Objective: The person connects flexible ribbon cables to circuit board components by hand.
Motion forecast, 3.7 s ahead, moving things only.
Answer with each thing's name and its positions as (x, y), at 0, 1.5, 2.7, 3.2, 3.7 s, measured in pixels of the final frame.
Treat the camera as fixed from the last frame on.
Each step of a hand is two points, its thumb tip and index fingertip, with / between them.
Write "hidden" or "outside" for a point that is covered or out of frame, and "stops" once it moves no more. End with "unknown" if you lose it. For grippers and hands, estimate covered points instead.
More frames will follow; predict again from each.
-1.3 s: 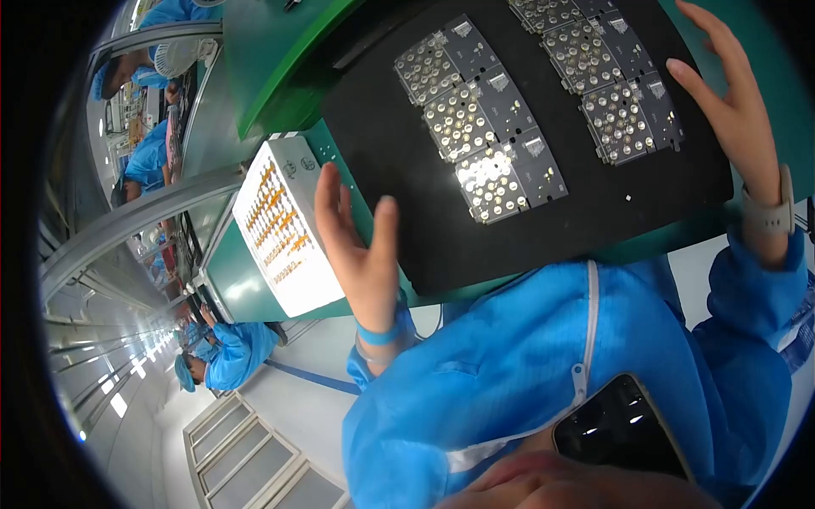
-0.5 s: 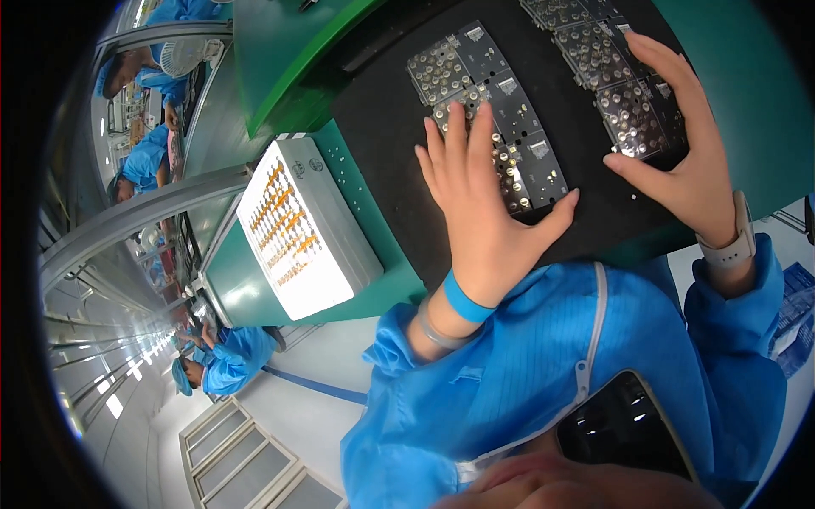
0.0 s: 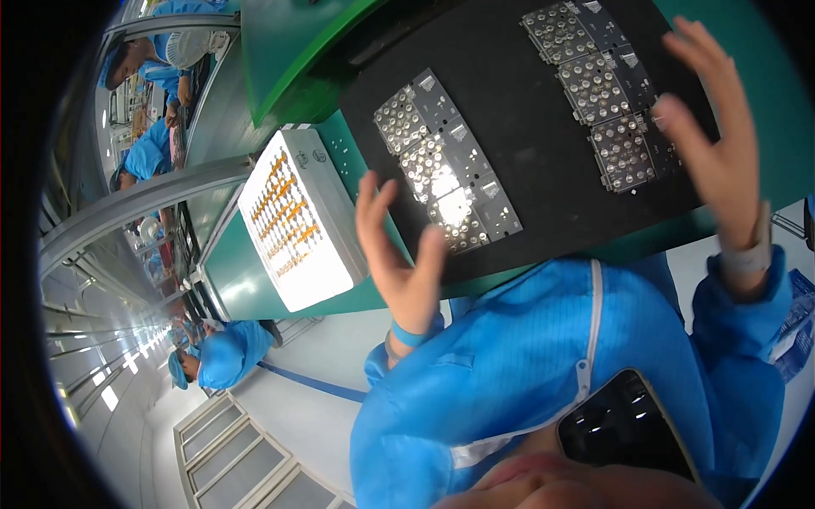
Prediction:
left hand: (443, 229)/(384, 182) (496, 269)/(420, 189) (312, 261)/(304, 257) (279, 277)/(269, 275) (412, 184)/(386, 164)
right hand: (656, 108)/(673, 43) (576, 40)/outside (583, 41)/outside (555, 55)/(536, 5) (419, 202)/(389, 159)

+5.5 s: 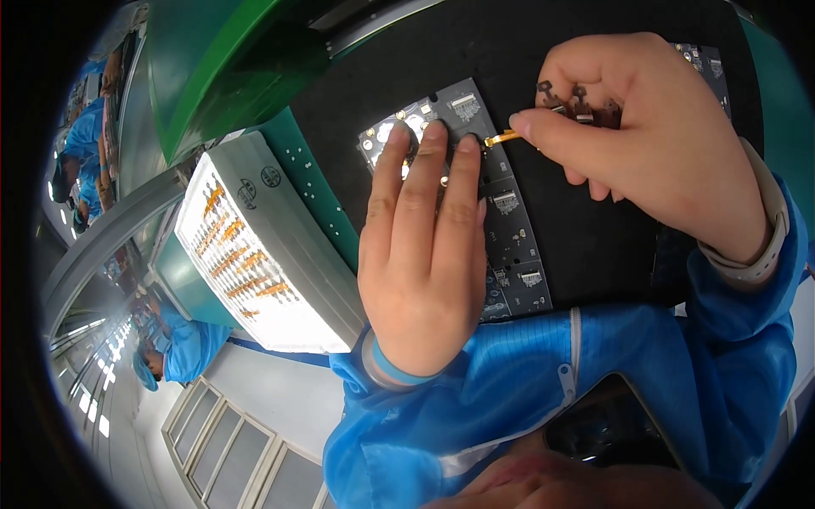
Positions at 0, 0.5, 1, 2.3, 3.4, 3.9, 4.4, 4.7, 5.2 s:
orange flex ribbon cable: hidden (514, 133) hidden (488, 95) stops
orange flex ribbon cable: hidden hidden hidden (534, 277) (542, 211) (551, 212) stops
orange flex ribbon cable: hidden hidden hidden hidden hidden (553, 287) (547, 331) (547, 313) (548, 281)
left hand: (462, 204)/(472, 139) (459, 203)/(482, 138) (466, 203)/(476, 135) (495, 255)/(503, 254) (476, 245)/(510, 206) (485, 278)/(488, 252) (532, 335)/(537, 327) (518, 320)/(528, 313) (490, 303)/(501, 279)

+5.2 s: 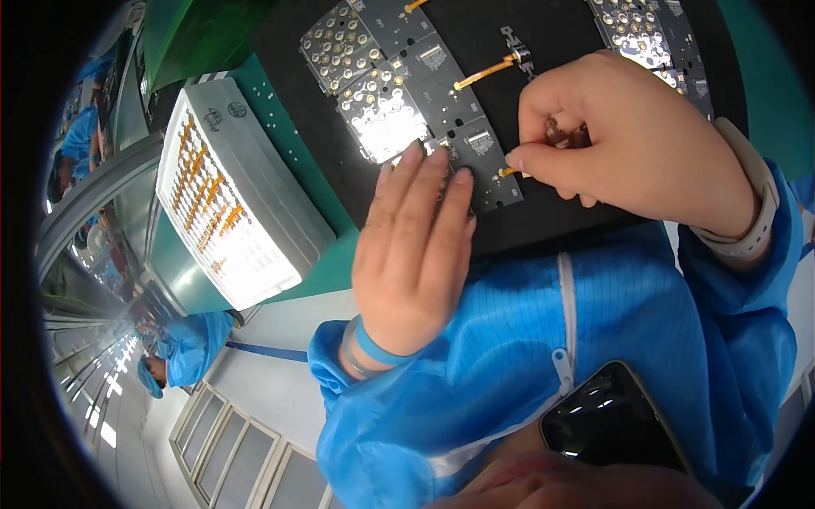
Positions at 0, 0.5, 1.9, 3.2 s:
orange flex ribbon cable: hidden hidden (551, 161) outside
left hand: (457, 217)/(459, 175) (456, 216)/(477, 168) (454, 206)/(469, 164) (576, 0)/outside
right hand: (518, 143)/(548, 150) (522, 143)/(545, 152) (588, 146)/(552, 105) outside

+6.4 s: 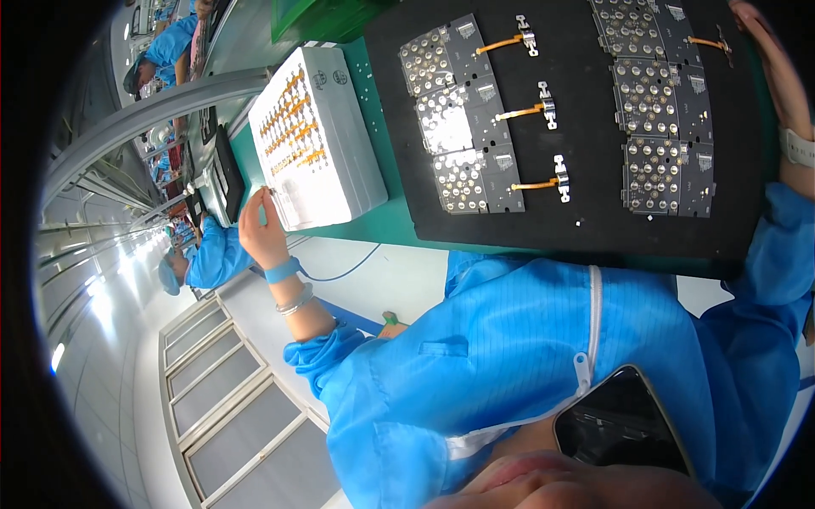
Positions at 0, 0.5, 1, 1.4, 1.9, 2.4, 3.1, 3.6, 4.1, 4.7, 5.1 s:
orange flex ribbon cable: (270, 191) (528, 97) (717, 96) (705, 66) (682, 95) (679, 114) (677, 112) (698, 115) (718, 120) stops
orange flex ribbon cable: hidden hidden hidden hidden hidden hidden hidden (720, 92) (678, 205) (681, 184) (678, 186)
left hand: (264, 196)/(262, 191) (481, 106)/(491, 86) (718, 91)/(707, 67) (667, 46)/(673, 34) (586, 92)/(617, 68) (608, 132)/(642, 102) (604, 128)/(648, 105) (606, 121)/(665, 106) (647, 195)/(689, 182) (619, 240)/(638, 218) (634, 199)/(656, 171)

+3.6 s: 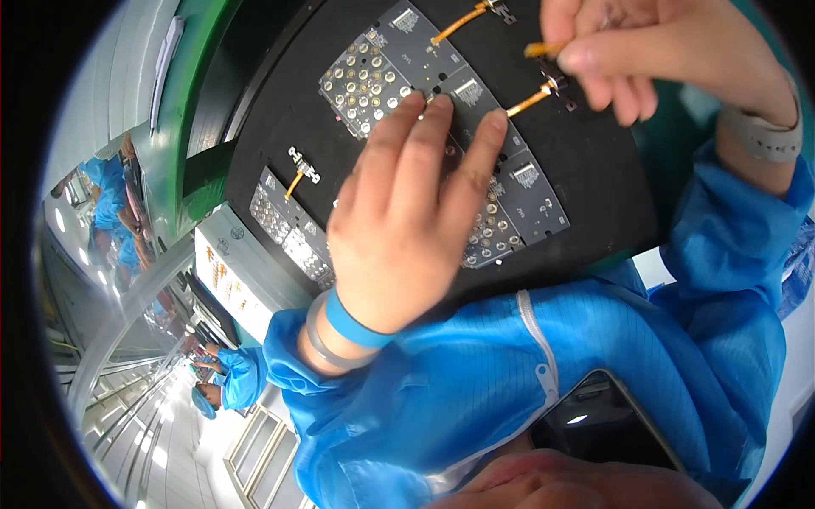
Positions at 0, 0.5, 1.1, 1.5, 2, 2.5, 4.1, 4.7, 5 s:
grey keypad circuit board panel: (443, 134) (443, 134) (443, 134) (443, 134) (443, 134) (443, 134) (776, 108) (799, 177) (799, 177)
black tray mat: (331, 172) (331, 172) (331, 172) (331, 172) (331, 172) (331, 172) (751, 94) (765, 77) (765, 77)
orange flex ribbon cable: (545, 50) (527, 252) (548, 197) (551, 195) (551, 197) (564, 183) hidden hidden hidden
grey keypad circuit board panel: hidden hidden hidden hidden hidden hidden (349, 202) (325, 233) (332, 230)
grey keypad circuit board panel: hidden hidden hidden hidden hidden hidden (455, 102) (482, 101) (454, 124)
left hand: (438, 175)/(489, 116) (494, 251)/(513, 238) (509, 283)/(509, 263) (509, 234)/(517, 192) (487, 234)/(521, 192) (506, 243)/(531, 185) (440, 240)/(334, 192) (431, 272)/(310, 231) (437, 257)/(334, 220)
right hand: (558, 64)/(562, 70) (546, 249)/(550, 246) (557, 189)/(575, 194) (556, 189)/(580, 198) (558, 191)/(583, 201) (581, 181)/(586, 166) (794, 173)/(784, 161) (513, 218)/(496, 110) (494, 225)/(481, 141)

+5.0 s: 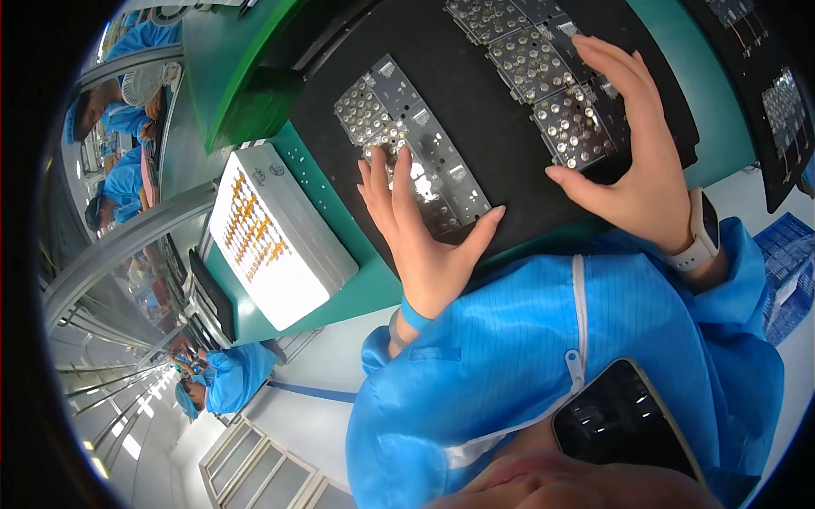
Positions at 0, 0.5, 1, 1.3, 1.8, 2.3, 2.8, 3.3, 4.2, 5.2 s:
grey keypad circuit board panel: (541, 61) (536, 80) stops
bunch of orange flex ribbon cables: hidden (262, 264) (262, 264) (262, 261) (249, 271) (372, 263) (445, 235) (498, 217) (521, 179) (463, 182)
left hand: (496, 213)/(404, 150) (499, 235)/(419, 172) (280, 268)/(265, 263) (281, 261)/(269, 258) (271, 275)/(250, 277) (426, 276)/(382, 255) (451, 250)/(439, 233) (458, 253)/(452, 229) (476, 230)/(479, 194) (465, 221)/(443, 196)
right hand: (565, 162)/(574, 59) (477, 99)/outside (468, 71)/(476, 7) (475, 71)/(478, 7) (455, 81)/(438, 11) (392, 253)/(409, 284) (466, 233)/(476, 238) (508, 219)/(515, 222) (506, 173)/(528, 177) (477, 197)/(462, 188)

